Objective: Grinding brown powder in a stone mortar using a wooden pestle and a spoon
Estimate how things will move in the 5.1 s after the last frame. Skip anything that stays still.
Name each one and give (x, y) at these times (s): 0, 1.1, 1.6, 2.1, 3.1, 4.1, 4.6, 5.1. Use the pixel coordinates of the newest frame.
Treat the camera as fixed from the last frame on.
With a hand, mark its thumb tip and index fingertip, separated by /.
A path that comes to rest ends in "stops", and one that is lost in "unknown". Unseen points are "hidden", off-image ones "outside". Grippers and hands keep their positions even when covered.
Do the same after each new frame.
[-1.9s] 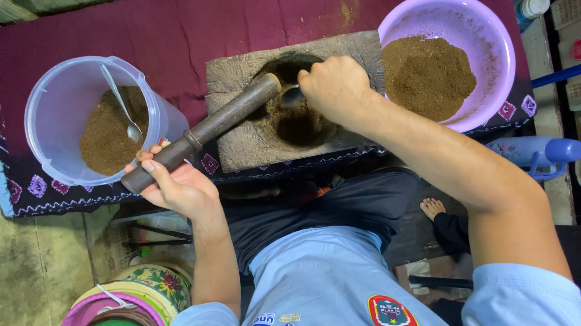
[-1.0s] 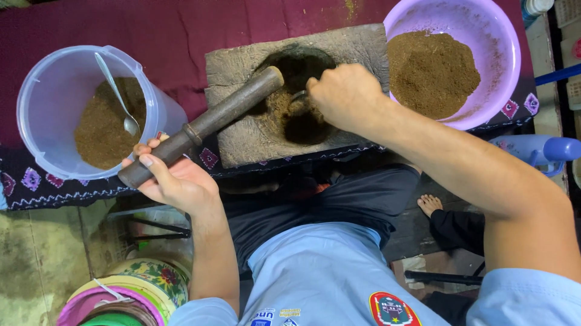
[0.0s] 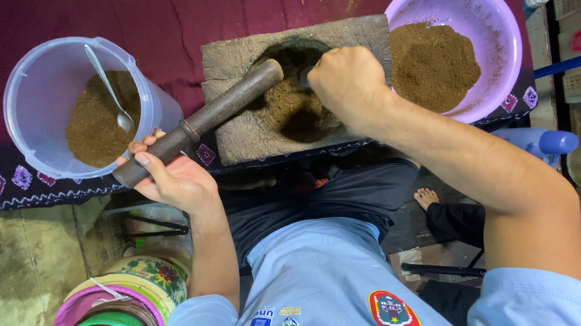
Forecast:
metal spoon: (307, 77) (306, 96) (300, 88) (300, 96) (299, 116) (301, 89) (300, 87) (303, 81)
right hand: (332, 86)/(342, 97) (322, 85)/(324, 85) (322, 84)/(319, 81) (318, 94)/(317, 85) (317, 107)/(322, 112) (322, 87)/(324, 86) (326, 84)/(331, 84) (327, 75)/(321, 61)

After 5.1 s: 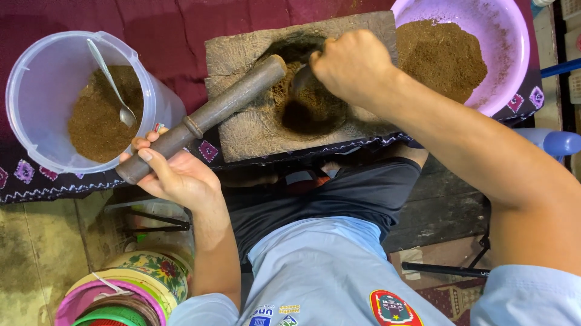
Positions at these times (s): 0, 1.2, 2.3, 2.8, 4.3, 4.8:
metal spoon: (305, 76) (306, 91) (298, 66) (301, 88) (313, 81) (303, 58)
left hand: (145, 153)/(124, 152) (142, 154)/(125, 154) (161, 153)/(134, 158) (162, 153)/(131, 159) (131, 160)/(144, 150) (113, 154)/(137, 150)
right hand: (329, 71)/(323, 56) (332, 90)/(332, 83) (325, 73)/(318, 63) (320, 89)/(327, 90) (339, 82)/(349, 78) (331, 63)/(336, 57)

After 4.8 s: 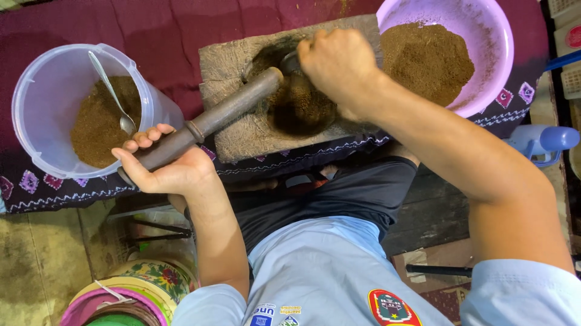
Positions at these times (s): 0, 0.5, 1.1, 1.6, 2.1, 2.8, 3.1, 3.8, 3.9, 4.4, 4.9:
dark wooden pestle: (202, 128) (202, 124) (268, 98) (266, 101) (276, 107) (276, 93) (256, 114) (255, 126) (247, 127) (265, 119) (278, 112)
metal spoon: (293, 62) (298, 87) outside outside outside outside stops
left hand: (113, 153)/(135, 150) (108, 144)/(145, 153) (282, 69)/(285, 83) (258, 97)/(253, 133) (289, 99)/(280, 123) (287, 72)/(294, 91) (239, 99)/(244, 131) (230, 123)/(240, 147) (218, 128)/(222, 150) (253, 111)/(257, 139) (277, 108)/(275, 136)
right hand: (319, 65)/(325, 59) (325, 84)/(325, 90) outside outside/(302, 3) (299, 3)/(301, 6) (296, 4)/(299, 3) outside/(301, 8) (292, 3)/(300, 7) stops

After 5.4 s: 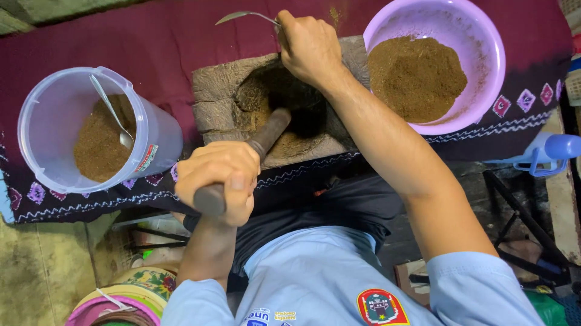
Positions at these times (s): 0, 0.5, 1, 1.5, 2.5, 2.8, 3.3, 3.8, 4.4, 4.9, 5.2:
dark wooden pestle: (248, 155) (249, 147) (258, 137) (228, 155) (238, 136) (218, 141) (240, 138) (240, 149) (246, 153) (217, 140) (254, 124)
metal spoon: (258, 14) (255, 14) (255, 8) (255, 12) (253, 12) (254, 13) (253, 11) (301, 10) (357, 8) (350, 11) (352, 13)
left hand: (245, 166)/(241, 188) (245, 142)/(245, 168) (268, 136)/(260, 158) (232, 172)/(227, 195) (246, 124)/(240, 153) (213, 128)/(215, 163) (247, 119)/(239, 150) (238, 139)/(234, 170) (251, 138)/(235, 169) (190, 130)/(199, 158) (256, 104)/(252, 135)
right hand: (282, 31)/(289, 32) (284, 32)/(287, 30) (279, 31)/(285, 32) (277, 28)/(287, 31) (282, 36)/(283, 28) (277, 31)/(285, 28) (279, 29)/(283, 28) (365, 6)/(349, 16) (352, 9)/(337, 20) (348, 5)/(342, 29) (349, 5)/(352, 29)

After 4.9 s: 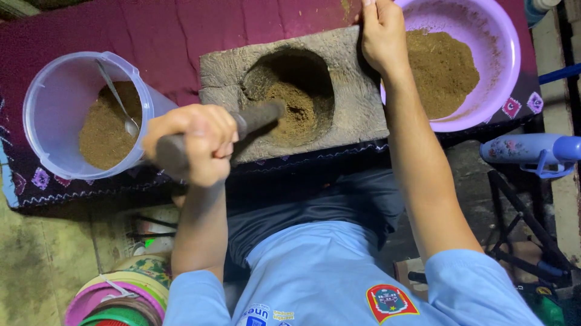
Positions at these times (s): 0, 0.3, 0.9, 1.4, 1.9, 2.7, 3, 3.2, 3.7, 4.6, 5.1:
dark wooden pestle: (231, 129) (268, 114) (247, 118) (256, 133) (255, 136) (250, 124) (263, 127) (257, 121) (253, 117) (250, 132) (277, 125)
metal spoon: (367, 2) (369, 3) outside outside outside outside (339, 0) outside outside outside outside
left hand: (203, 117)/(211, 147) (271, 93)/(264, 126) (251, 127)/(242, 150) (251, 131)/(247, 160) (247, 127)/(248, 151) (235, 109)/(241, 144) (264, 131)/(258, 148) (256, 97)/(253, 130) (253, 94)/(252, 134) (248, 120)/(248, 147) (305, 99)/(284, 129)
right hand: outside/(358, 20) outside/(368, 20) outside/(372, 21) outside/(374, 24) outside/(347, 14) (335, 3)/(345, 13) stops

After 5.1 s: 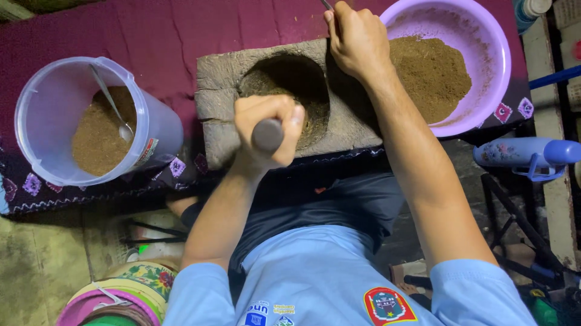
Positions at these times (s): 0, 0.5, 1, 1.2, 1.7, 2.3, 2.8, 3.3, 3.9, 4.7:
dark wooden pestle: (271, 129) (251, 122) (241, 140) (244, 119) (234, 130) (240, 130) (250, 132) (261, 130) (259, 130) (247, 131)
metal spoon: (327, 5) (326, 2) outside outside outside outside outside outside outside outside
left hand: (298, 104)/(278, 133) (251, 118)/(246, 145) (231, 128)/(232, 156) (237, 109)/(243, 137) (222, 117)/(227, 145) (231, 120)/(231, 150) (247, 122)/(249, 152) (276, 111)/(267, 147) (268, 115)/(262, 148) (256, 107)/(249, 149)

